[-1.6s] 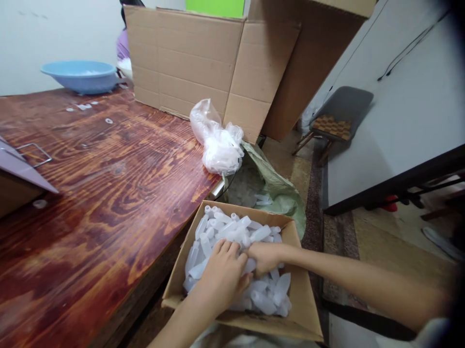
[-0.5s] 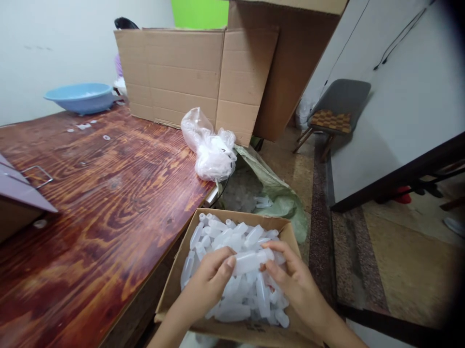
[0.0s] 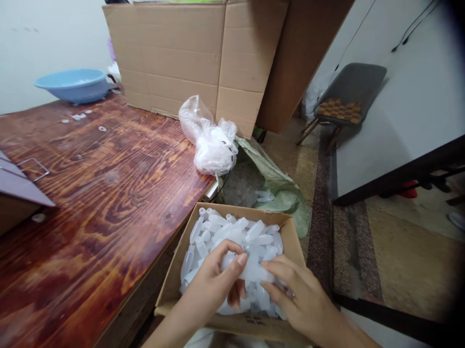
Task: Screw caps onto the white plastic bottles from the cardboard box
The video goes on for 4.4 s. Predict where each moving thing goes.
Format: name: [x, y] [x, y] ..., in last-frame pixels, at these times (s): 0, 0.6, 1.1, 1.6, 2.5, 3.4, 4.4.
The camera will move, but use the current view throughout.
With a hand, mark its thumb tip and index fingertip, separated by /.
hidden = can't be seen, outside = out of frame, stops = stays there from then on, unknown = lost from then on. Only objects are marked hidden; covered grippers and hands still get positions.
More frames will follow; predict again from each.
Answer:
white plastic bottle: [251, 270] [240, 264] [240, 275] [267, 273] hidden hidden hidden
white plastic bottle: hidden hidden hidden hidden hidden [271, 285] [290, 307]
white plastic bottle: hidden hidden hidden hidden hidden [261, 321] outside
handful of translucent caps: hidden hidden hidden [290, 310] [290, 273] hidden hidden
left hand: [247, 254]/[244, 263] [232, 244]/[228, 260] [231, 251]/[223, 270] [258, 252]/[252, 265] [241, 242]/[235, 241] [262, 257]/[255, 276] [276, 269]/[266, 297]
right hand: [266, 282]/[260, 271] [268, 272]/[251, 259] [275, 288]/[252, 270] [280, 279]/[274, 259] [284, 248]/[274, 239] [285, 298]/[277, 279] [300, 322]/[295, 292]

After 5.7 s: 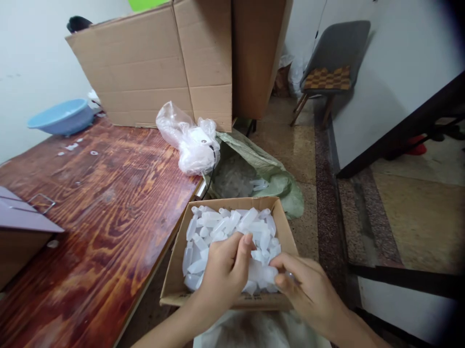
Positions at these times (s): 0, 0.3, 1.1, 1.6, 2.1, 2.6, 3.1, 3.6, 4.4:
white plastic bottle: [259, 274] [252, 276] [244, 171] hidden hidden hidden hidden hidden hidden
white plastic bottle: hidden hidden hidden [252, 223] [262, 261] [257, 272] [244, 183] hidden hidden
white plastic bottle: hidden hidden hidden hidden hidden hidden hidden [258, 226] [266, 268]
handful of translucent caps: hidden hidden [301, 301] [287, 265] [291, 268] [295, 272] [300, 276] [320, 288] [314, 302]
left hand: [249, 234]/[253, 258] [243, 235]/[245, 261] [251, 183]/[248, 188] [254, 224]/[253, 218] [261, 233]/[255, 258] [250, 236]/[236, 268] [249, 194]/[242, 195] [258, 230]/[260, 225] [266, 256]/[256, 265]
right hand: [276, 292]/[270, 273] [276, 333]/[263, 269] [282, 258]/[271, 262] [288, 257]/[275, 249] [281, 276]/[273, 264] [273, 333]/[272, 263] [283, 244]/[274, 238] [300, 255]/[298, 262] [303, 264]/[284, 261]

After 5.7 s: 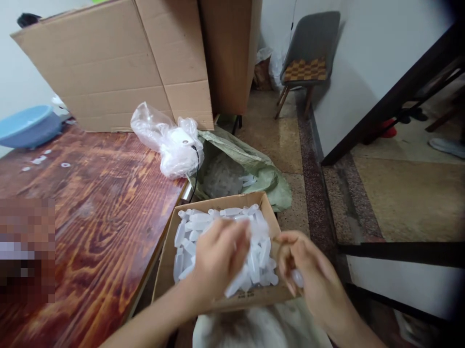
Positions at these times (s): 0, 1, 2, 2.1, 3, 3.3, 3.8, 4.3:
white plastic bottle: hidden [268, 273] [274, 296] [258, 251] hidden hidden hidden hidden
left hand: [243, 231]/[247, 218] [271, 249]/[274, 286] [259, 264]/[255, 294] [244, 232]/[245, 243] [214, 261]/[223, 250] [211, 251]/[219, 238] [198, 232]/[195, 213] [188, 238]/[172, 214]
right hand: [286, 245]/[277, 252] [292, 275]/[280, 271] [274, 294]/[278, 298] [261, 258]/[261, 258] [242, 257]/[239, 249] [242, 258]/[242, 250] unknown

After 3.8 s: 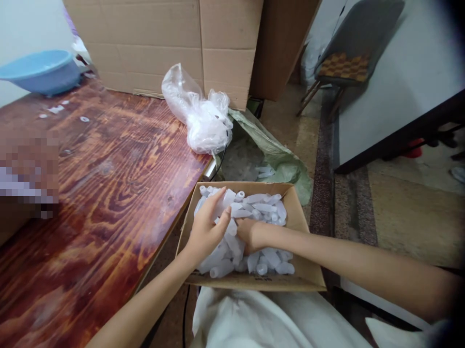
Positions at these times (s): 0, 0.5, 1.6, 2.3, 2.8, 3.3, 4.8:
white plastic bottle: hidden hidden [251, 255] [260, 258] [259, 162] hidden hidden
white plastic bottle: hidden hidden hidden hidden hidden [259, 219] [262, 161]
handful of translucent caps: hidden hidden [277, 255] [292, 282] [306, 262] [310, 236] [318, 260]
left hand: [228, 208]/[226, 189] [219, 211]/[206, 184] [246, 239]/[246, 253] [255, 228]/[244, 253] [261, 175]/[254, 158] [252, 224]/[256, 217] [268, 186]/[257, 168]

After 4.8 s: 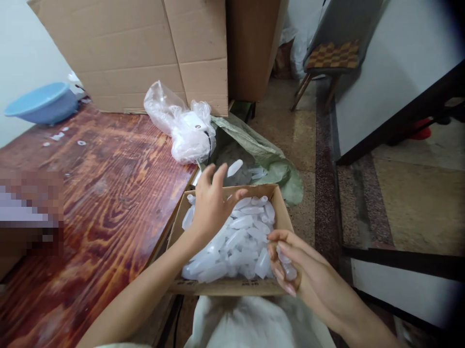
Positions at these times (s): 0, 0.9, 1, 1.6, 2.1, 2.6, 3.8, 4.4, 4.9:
white plastic bottle: hidden [248, 256] [251, 264] [249, 277] [238, 167] hidden hidden hidden hidden
white plastic bottle: hidden hidden hidden hidden hidden hidden [260, 306] [226, 169] hidden
handful of translucent caps: [287, 266] [316, 287] [314, 284] [303, 266] [296, 254] [302, 253] hidden hidden hidden
left hand: [242, 193]/[231, 176] [238, 247]/[224, 245] [241, 254]/[233, 251] [236, 241]/[240, 268] [246, 203]/[238, 182] [256, 259]/[253, 258] [260, 275]/[243, 312] [231, 197]/[227, 185] [222, 247]/[222, 241]
right hand: [280, 239]/[270, 241] [287, 287]/[277, 269] [291, 285]/[279, 267] outside/[271, 261] [300, 234]/[282, 243] [293, 256]/[292, 247] outside/[268, 272] [241, 257]/[238, 249] [238, 265]/[236, 251]

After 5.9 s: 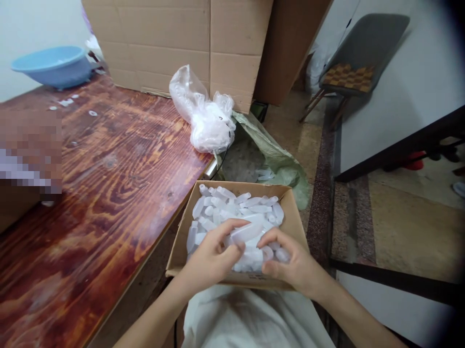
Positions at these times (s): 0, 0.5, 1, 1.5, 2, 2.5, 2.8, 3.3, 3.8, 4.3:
bunch of white plastic bottles: [246, 233] [254, 238] [257, 237] [253, 240] [247, 230] [255, 229] [259, 232] [252, 229] [252, 236] [282, 244]
handful of translucent caps: [279, 255] [298, 272] [305, 288] [300, 275] [312, 274] [325, 290] [317, 301] [317, 296] [325, 300] [334, 305]
left hand: [244, 244]/[250, 228] [256, 246]/[258, 230] [259, 245]/[259, 231] [254, 250]/[253, 234] [249, 236]/[249, 228] [257, 236]/[257, 221] [261, 242]/[262, 224] [254, 238]/[255, 224] [252, 246]/[255, 229] [278, 257]/[288, 225]
right hand: [259, 266]/[261, 251] [272, 269]/[268, 266] [275, 276]/[266, 270] [295, 282]/[271, 265] [290, 239]/[276, 237] [293, 246]/[281, 249] [285, 260]/[271, 253] [272, 248]/[259, 255] [293, 271]/[266, 259] [295, 241]/[284, 275]

